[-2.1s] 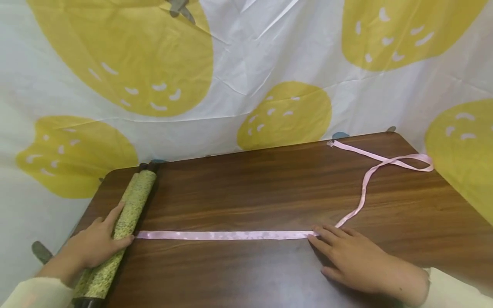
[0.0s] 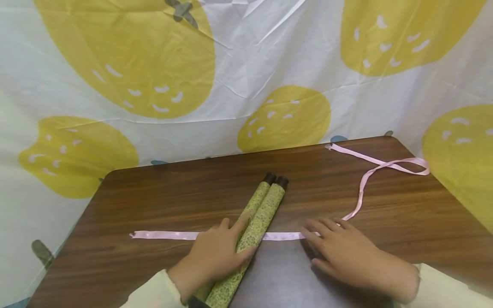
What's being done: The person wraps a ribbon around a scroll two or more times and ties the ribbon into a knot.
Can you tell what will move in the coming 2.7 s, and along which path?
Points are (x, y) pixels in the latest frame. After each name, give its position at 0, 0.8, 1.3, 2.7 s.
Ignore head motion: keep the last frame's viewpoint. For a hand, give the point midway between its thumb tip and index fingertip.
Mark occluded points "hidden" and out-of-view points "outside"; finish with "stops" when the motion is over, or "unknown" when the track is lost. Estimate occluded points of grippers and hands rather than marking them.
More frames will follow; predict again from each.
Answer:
pink satin ribbon: (299, 235) (299, 235) (321, 239) hidden
left hand: (247, 223) (202, 238) (202, 239) unknown
right hand: (295, 240) (225, 260) (220, 258) unknown

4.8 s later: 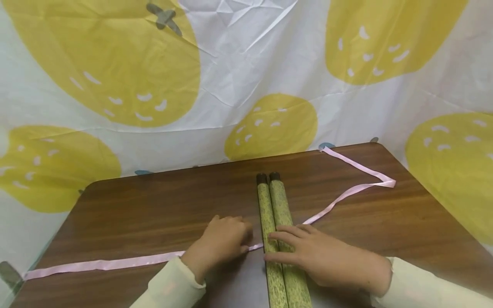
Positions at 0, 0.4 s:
right hand: (277, 250) (265, 280)

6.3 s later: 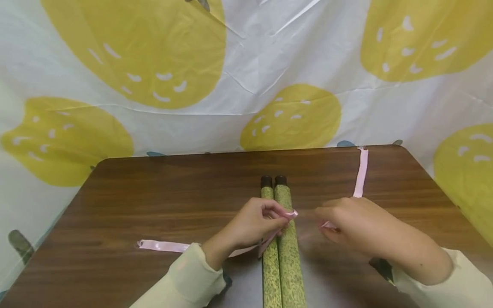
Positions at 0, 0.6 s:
right hand: (315, 224) (284, 213)

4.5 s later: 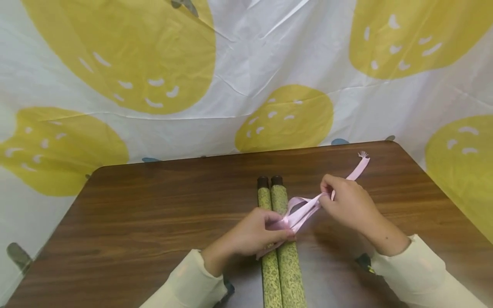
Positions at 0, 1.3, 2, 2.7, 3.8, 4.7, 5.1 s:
pink satin ribbon: hidden (294, 223) (303, 216) (318, 214) (298, 207) (295, 209) (293, 212)

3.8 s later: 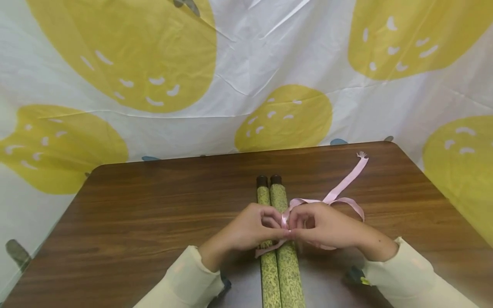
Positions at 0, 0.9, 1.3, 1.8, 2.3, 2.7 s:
pink satin ribbon: (297, 205) (294, 207) (292, 210) (286, 230) (280, 228) (281, 227)
left hand: (281, 228) (276, 216) (279, 219) (278, 234) (273, 233) (273, 229)

